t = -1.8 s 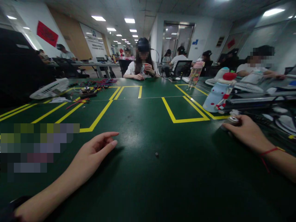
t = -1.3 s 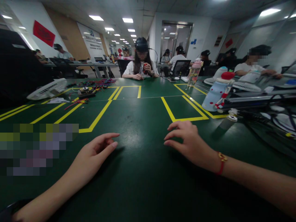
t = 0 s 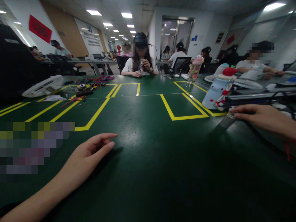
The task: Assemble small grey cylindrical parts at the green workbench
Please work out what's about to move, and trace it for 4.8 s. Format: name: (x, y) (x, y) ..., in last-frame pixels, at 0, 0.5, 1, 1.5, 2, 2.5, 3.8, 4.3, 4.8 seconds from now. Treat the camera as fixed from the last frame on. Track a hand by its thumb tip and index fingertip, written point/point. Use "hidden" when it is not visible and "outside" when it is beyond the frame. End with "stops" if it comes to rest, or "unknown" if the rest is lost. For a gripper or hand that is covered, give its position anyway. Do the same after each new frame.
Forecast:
grey metal cylindrical motor: (227, 121) (228, 120) (154, 148) (156, 148) (160, 145) (232, 120) stops
left hand: (115, 142)/(116, 135) (115, 143)/(116, 136) (115, 145)/(117, 138) (156, 142)/(158, 143) (156, 155)/(155, 152) (112, 139)/(113, 140) (114, 141)/(114, 144) stops
right hand: (234, 113)/(233, 113) (223, 124)/(233, 115) (158, 159)/(154, 143) (156, 159)/(157, 135) (160, 153)/(157, 140) (224, 119)/(233, 112) (238, 111)/(243, 113) stops

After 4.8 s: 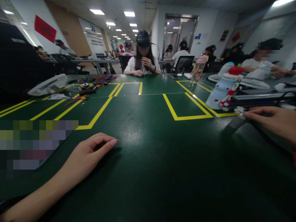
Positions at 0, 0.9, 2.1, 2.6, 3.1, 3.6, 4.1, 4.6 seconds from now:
grey metal cylindrical motor: (237, 122) (160, 146) (183, 130) (209, 125) (238, 120) stops
left hand: (118, 141)/(117, 145) (118, 142)/(119, 144) (138, 138)/(141, 137) (114, 135)/(116, 136) (116, 137)/(117, 139) (116, 138)/(117, 140) stops
right hand: (245, 113)/(250, 115) (162, 158)/(159, 142) (180, 135)/(181, 124) (210, 126)/(215, 111) (177, 143)/(174, 139) (191, 124)/(189, 123) (242, 113)/(245, 115) (243, 114)/(245, 115)

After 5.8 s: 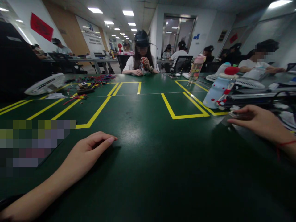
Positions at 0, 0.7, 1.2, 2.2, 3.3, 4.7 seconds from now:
grey metal cylindrical motor: (229, 119) (155, 148) (165, 146) (231, 123) stops
tiny dark metal ring: hidden (156, 144) (156, 148) (156, 154) hidden hidden
left hand: (115, 138)/(116, 141) (137, 142)/(140, 136) (154, 149)/(154, 149) (111, 138)/(112, 139) (113, 142)/(113, 145) (112, 143)/(113, 145)
right hand: (228, 120)/(233, 114) (157, 164)/(157, 136) (165, 157)/(159, 141) unknown

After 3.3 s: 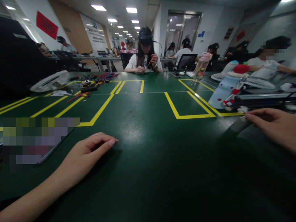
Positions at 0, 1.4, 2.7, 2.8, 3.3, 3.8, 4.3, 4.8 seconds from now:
grey metal cylindrical motor: (240, 124) (240, 124) (164, 149) (163, 149) (168, 146) (240, 122) stops
left hand: (116, 141)/(116, 144) (115, 142)/(115, 144) (163, 144)/(166, 144) (163, 140)/(164, 142) (157, 155)/(158, 152) (112, 136)/(113, 137) (119, 142)/(119, 143) (121, 142)/(121, 143)
right hand: (246, 117)/(249, 117) (241, 122)/(246, 117) (164, 162)/(163, 139) (164, 162)/(163, 139) (169, 154)/(166, 138) (234, 123)/(242, 114) (158, 162)/(155, 154) (244, 114)/(246, 115)

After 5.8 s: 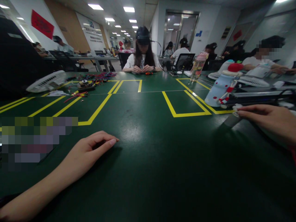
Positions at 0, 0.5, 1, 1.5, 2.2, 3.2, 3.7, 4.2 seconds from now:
grey metal cylindrical motor: (233, 120) (233, 120) (231, 117) (158, 146) (161, 145) (238, 117) stops
left hand: (116, 141)/(117, 143) (117, 141)/(117, 143) (117, 141)/(119, 144) (118, 141)/(120, 143) (152, 147)/(152, 146) (114, 139)/(115, 137) (114, 142)/(116, 140) (114, 142)/(115, 141)
right hand: (239, 113)/(241, 112) (238, 113)/(242, 114) (223, 120)/(235, 112) (158, 158)/(157, 141) (160, 156)/(159, 136) (200, 126)/(206, 111) (206, 115)/(203, 113) (241, 110)/(244, 110)

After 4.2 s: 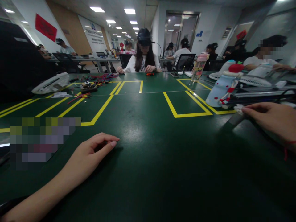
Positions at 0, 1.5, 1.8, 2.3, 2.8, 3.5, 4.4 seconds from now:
grey metal cylindrical motor: (236, 118) (236, 118) (227, 113) (159, 149) (160, 148) (167, 144) (241, 115)
tiny dark metal ring: hidden hidden hidden (159, 147) (159, 148) (158, 154) (157, 154)
left hand: (117, 142)/(118, 141) (118, 144)/(119, 144) (117, 145)/(119, 145) (117, 146)/(119, 146) (133, 142)/(138, 138) (155, 153)/(157, 153) (118, 139)/(120, 140)
right hand: (243, 110)/(245, 110) (237, 113)/(247, 114) (221, 120)/(229, 113) (160, 162)/(159, 146) (160, 163)/(158, 142) (169, 153)/(163, 137) (186, 136)/(184, 120)

